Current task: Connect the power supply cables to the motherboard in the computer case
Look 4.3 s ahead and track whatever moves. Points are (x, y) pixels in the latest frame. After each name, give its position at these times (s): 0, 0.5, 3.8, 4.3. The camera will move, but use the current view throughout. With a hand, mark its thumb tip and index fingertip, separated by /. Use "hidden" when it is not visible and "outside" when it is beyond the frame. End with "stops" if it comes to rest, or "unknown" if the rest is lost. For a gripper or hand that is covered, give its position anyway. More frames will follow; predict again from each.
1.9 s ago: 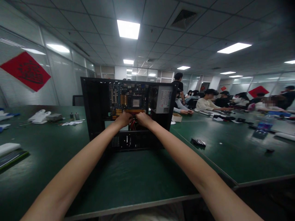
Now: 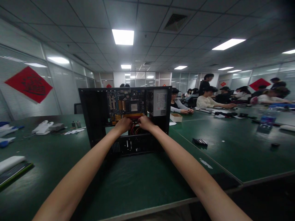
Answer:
black computer case: (127, 122) (127, 122) (120, 126) (132, 115)
left hand: (131, 124)/(131, 126) (130, 122)/(132, 124) (112, 125)/(111, 128) (134, 123)/(127, 130)
right hand: (140, 123)/(138, 123) (140, 121)/(140, 122) (118, 158)/(123, 148) (155, 128)/(156, 126)

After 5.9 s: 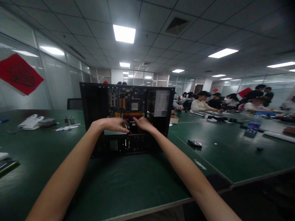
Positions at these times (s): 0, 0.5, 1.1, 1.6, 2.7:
multicolored power supply cable bundle: (133, 126) (139, 118) (136, 123) (134, 123) (141, 129)
left hand: (129, 132)/(129, 126) (131, 124)/(133, 124) (133, 120)/(132, 118) (133, 117)/(133, 117) (133, 122)/(134, 120)
right hand: (133, 119)/(137, 128) (135, 107)/(136, 115) (132, 119)/(131, 122) (133, 110)/(130, 114) (129, 132)/(128, 130)

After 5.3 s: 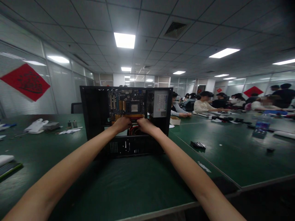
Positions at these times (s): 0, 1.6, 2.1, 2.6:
right hand: (139, 126)/(138, 125) (136, 123)/(133, 122) (140, 125)/(137, 125) (139, 124)/(137, 124)

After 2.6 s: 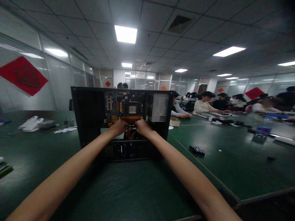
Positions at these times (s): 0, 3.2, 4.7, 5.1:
black computer case: (122, 125) (93, 128) (114, 123) (117, 123)
left hand: (127, 127)/(128, 130) (81, 126)/(82, 126) (121, 136)/(122, 133) (126, 134)/(125, 133)
right hand: (137, 127)/(135, 127) (67, 173)/(73, 168) (135, 140)/(144, 139) (140, 141)/(148, 140)

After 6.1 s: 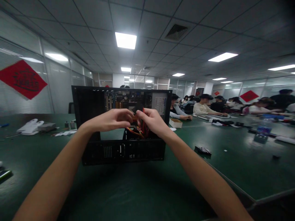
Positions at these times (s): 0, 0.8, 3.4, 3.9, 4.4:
multicolored power supply cable bundle: (139, 125) (136, 123) (130, 132) stops
left hand: (133, 124)/(136, 120) (130, 117)/(130, 113) unknown
right hand: (136, 110)/(138, 121) (131, 109)/(135, 120) (137, 128)/(135, 128) (133, 126)/(132, 126) (133, 127)/(132, 126)

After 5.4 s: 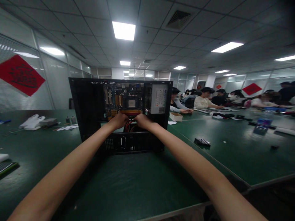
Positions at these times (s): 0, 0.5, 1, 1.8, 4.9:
left hand: (127, 121)/(129, 122) (127, 121)/(129, 123) (118, 135)/(112, 137) (117, 134)/(117, 134) unknown
right hand: (138, 121)/(134, 121) (138, 121)/(136, 120) (143, 134)/(148, 133) (153, 133)/(159, 132) unknown

